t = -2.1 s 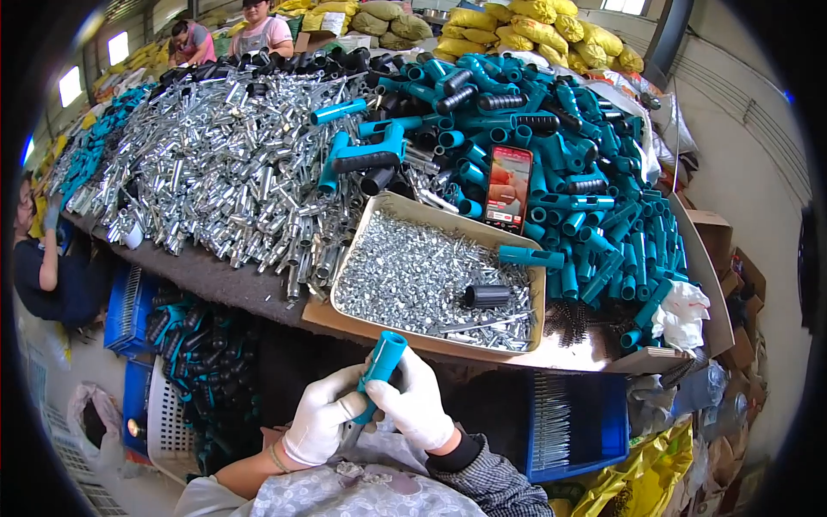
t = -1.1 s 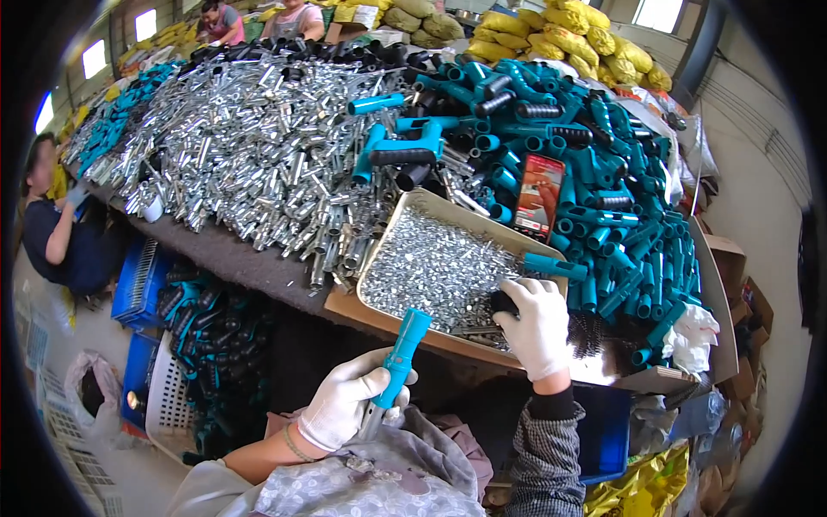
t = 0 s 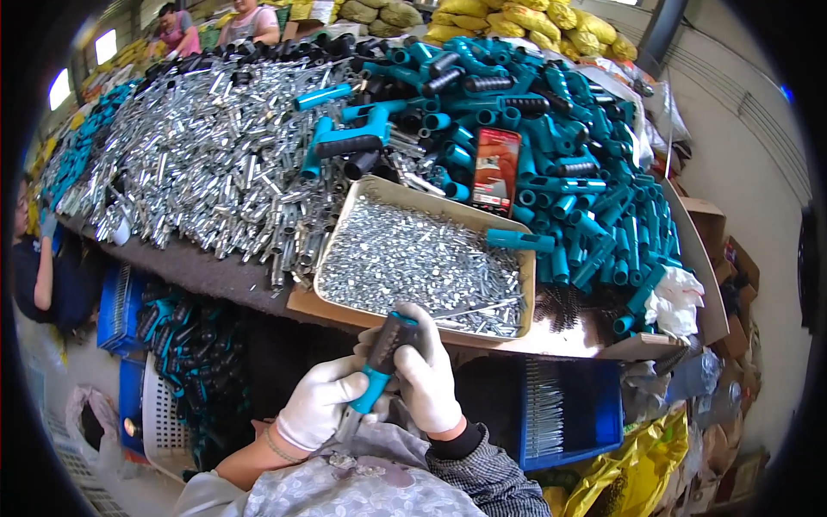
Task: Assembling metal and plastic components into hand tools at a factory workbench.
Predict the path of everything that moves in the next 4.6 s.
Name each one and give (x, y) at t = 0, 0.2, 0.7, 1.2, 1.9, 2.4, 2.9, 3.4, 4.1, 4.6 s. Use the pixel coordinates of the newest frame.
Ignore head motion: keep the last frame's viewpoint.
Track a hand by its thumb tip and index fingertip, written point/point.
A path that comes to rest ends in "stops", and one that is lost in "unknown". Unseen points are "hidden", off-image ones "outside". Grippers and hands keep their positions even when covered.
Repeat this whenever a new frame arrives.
teal tube with metal barrel: (370, 388) (355, 388) (356, 384) (301, 366) (300, 361) (317, 396) (303, 420) (297, 414) (335, 398) (286, 347)
black ribbed grip sleeve: (393, 343) (375, 373) (385, 369) (326, 352) (324, 340) (350, 387) (337, 434) (334, 414) (359, 393) (316, 372)
teal pistol-grip handle: (357, 138) (357, 138) (357, 138) (357, 138) (440, 244) (451, 387) (415, 398) (404, 422) (394, 384) (349, 391)
thin dark spring: hidden hidden (523, 269) (470, 287) (365, 318) hidden hidden hidden hidden hidden
left hand: (363, 371)/(387, 368) (372, 405)/(386, 352) (396, 399)/(388, 349) (341, 378)/(328, 323) (337, 376)/(324, 321) (358, 418)/(355, 365) (325, 445)/(343, 421) (329, 434)/(335, 392) (341, 407)/(338, 388) (260, 318)/(275, 317)
right hand: (399, 351)/(397, 305) (399, 376)/(390, 342) (523, 273)/(528, 275) (334, 340)/(339, 326) (482, 220)/(432, 223) (446, 333)/(401, 346) (397, 441)/(360, 438) (387, 429)/(362, 399) (403, 384)/(391, 371) (366, 388)/(348, 382)

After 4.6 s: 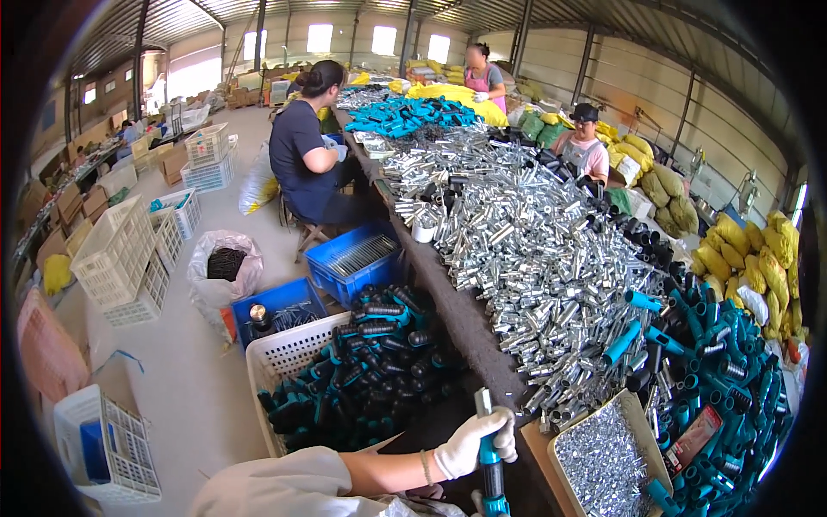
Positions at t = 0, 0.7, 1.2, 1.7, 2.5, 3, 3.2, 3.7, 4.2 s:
teal tube with metal barrel: (488, 446) (502, 435) (497, 438) outside (496, 379) (486, 379) (487, 383) (492, 380) (486, 478)
black ribbed grip sleeve: (492, 480) (516, 468) (499, 470) (504, 452) (511, 418) (505, 416) (506, 422) (515, 414) (472, 506)
teal pistol-grip handle: (496, 508) (521, 503) (496, 512) outside (544, 488) (549, 478) (524, 490) (548, 478) outside
left hand: (502, 417)/(510, 426) (508, 419)/(515, 424) (520, 414)/(522, 413) outside (508, 335)/(514, 341) (501, 338)/(504, 339) (504, 341)/(510, 344) (502, 334)/(488, 354) (525, 473)/(542, 457)
right hand: (499, 513)/(487, 498) (530, 509)/(528, 478) (495, 504)/(509, 488) (511, 488)/(486, 482) outside/(506, 502) outside outside outside/(526, 503) (481, 494)/(473, 497)

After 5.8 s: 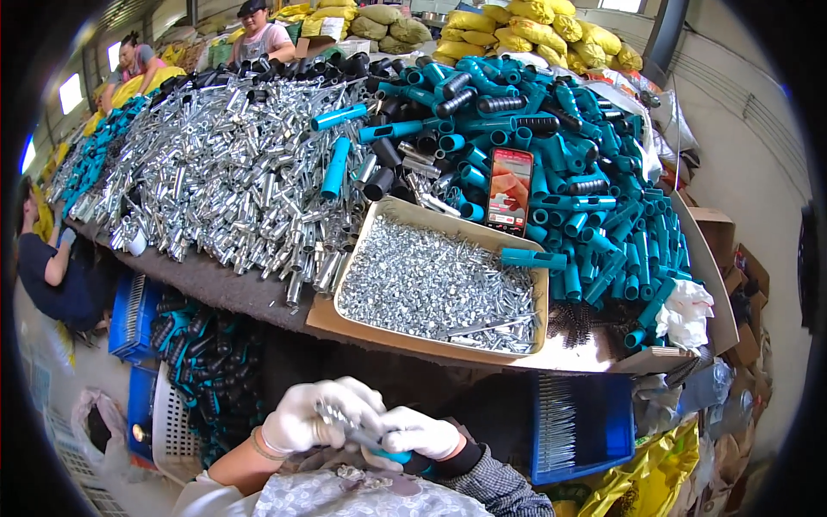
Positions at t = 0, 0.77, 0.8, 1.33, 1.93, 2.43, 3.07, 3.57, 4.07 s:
teal tube with metal barrel: (355, 429) (371, 409) (370, 413) (387, 419) (387, 422) (447, 413) hidden hidden hidden
black ribbed grip sleeve: hidden hidden hidden hidden hidden (397, 425) (377, 421) hidden hidden
teal pistol-grip handle: (401, 456) (494, 419) (489, 419) (496, 423) (497, 422) (343, 435) hidden hidden hidden
left hand: (346, 436)/(363, 408) (342, 405)/(333, 396) (342, 413)/(336, 403) (344, 432)/(351, 416) (348, 425)/(352, 415) (356, 462)/(363, 409) (387, 436)/(383, 410) (393, 425)/(388, 405) (396, 411)/(385, 403)
right hand: (388, 436)/(362, 443) (369, 422)/(370, 397) (370, 426)/(368, 402) (384, 431)/(381, 407) (382, 434)/(379, 408) (552, 378)/(523, 379) unknown

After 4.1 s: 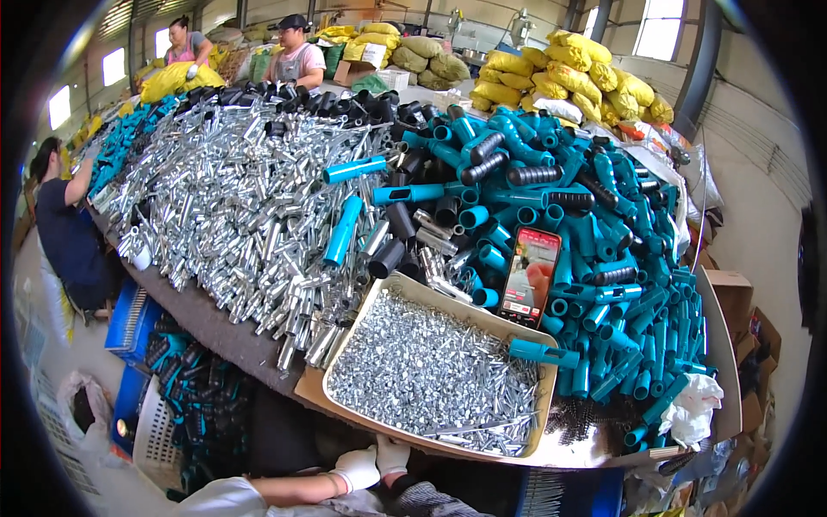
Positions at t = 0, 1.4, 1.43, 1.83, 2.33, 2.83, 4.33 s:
left hand: (380, 470)/(371, 459) (155, 441)/(142, 427) (166, 448)/(153, 433) (180, 471)/(174, 468) (231, 450)/(233, 448) outside (391, 210)/(405, 189)
right hand: (367, 434)/(372, 431) (389, 462)/(379, 465) (388, 463)/(378, 466) (354, 485)/(347, 479) (442, 281)/(446, 277) (348, 338)/(341, 331) (360, 427)/(363, 411)

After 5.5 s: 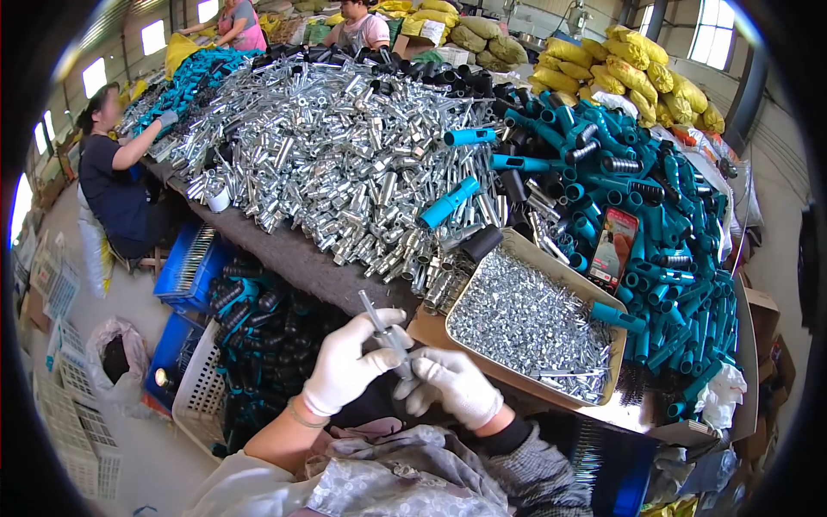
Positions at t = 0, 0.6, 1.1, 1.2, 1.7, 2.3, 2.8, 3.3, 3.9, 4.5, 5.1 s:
slotted steel cylinder: (404, 367) (378, 363) (389, 307) (390, 303) (408, 378) (448, 457) (471, 440) (473, 425) (441, 380) (436, 398) (447, 434)
steel plunger rod: (379, 323) (349, 333) (354, 288) (354, 287) (380, 354) hidden hidden (441, 427) (403, 396) (393, 406) (409, 434)
wide dark coil spring: hidden hidden (425, 363) (398, 365) (430, 393) (466, 464) (489, 437) (490, 421) (466, 366) (463, 392) (473, 434)
thin steel firing pin: hidden hidden hidden hidden hidden hidden hidden (593, 450) (458, 423) (515, 412) (497, 436)
left hand: (400, 353)/(397, 312) (368, 346)/(350, 298) (355, 290)/(349, 267) (358, 289)/(350, 265) (384, 356)/(382, 333) (438, 464)/(445, 451) (452, 447)/(458, 429) (453, 438)/(457, 421) (425, 403)/(427, 378) (416, 422)/(418, 392) (429, 447)/(433, 425)
right hand: (423, 358)/(412, 362) (513, 192)/(515, 178) (450, 384)/(441, 366) (425, 384)/(417, 370) (442, 399)/(432, 385) (490, 456)/(477, 450) (574, 471)/(576, 466) (584, 459)/(588, 457) (455, 433)/(451, 414) (530, 422)/(529, 420) (494, 443)/(493, 435)

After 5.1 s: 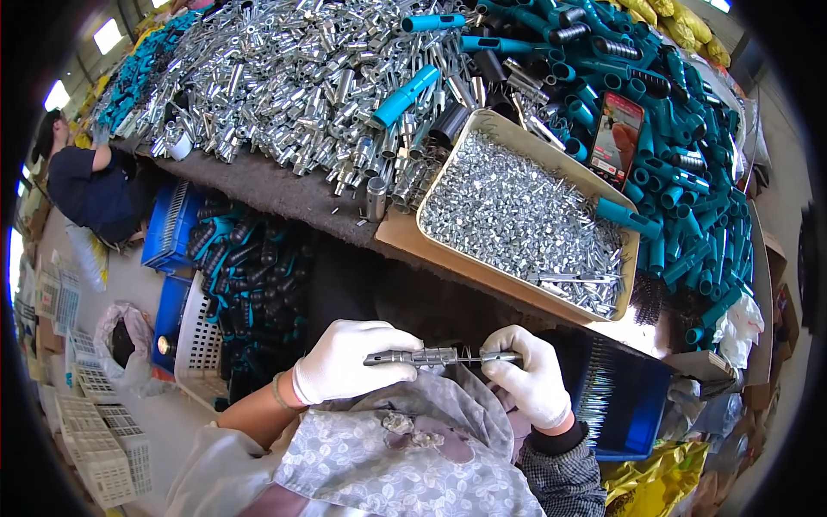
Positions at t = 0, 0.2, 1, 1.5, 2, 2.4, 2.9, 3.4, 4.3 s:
slotted steel cylinder: (432, 355) (438, 355) (421, 338) (412, 322) (408, 309) (443, 365) (462, 348) (457, 356) (441, 360)
steel plunger rod: (386, 358) (392, 356) (376, 343) (365, 335) (360, 320) (413, 364) (415, 353) (420, 359) (396, 355)
wide dark coil spring: (463, 355) (469, 356) (439, 334) (442, 309) (439, 299) (463, 321) (493, 346) (488, 356) (469, 362)
thin steel firing pin: (491, 357) (496, 356) (432, 334) hidden hidden hidden hidden hidden hidden
teal plastic tube: (404, 96) (404, 96) (404, 96) (400, 109) (513, 297) (503, 366) (553, 356) (537, 349) (515, 364)
left hand: (412, 373)/(415, 346) (416, 372)/(419, 346) (410, 361)/(410, 334) (391, 344)/(392, 319) (387, 333)/(383, 303) (441, 380)/(447, 354) (440, 368)/(443, 340) (433, 372)/(435, 348) (415, 373)/(420, 348)
right hand: (487, 365)/(487, 355) (490, 365)/(490, 356) (572, 296)/(569, 286) (423, 92)/(413, 89) (521, 312)/(526, 291) (512, 393)/(511, 359) (529, 392)/(518, 370) (526, 381)/(509, 365) (518, 385)/(517, 354)

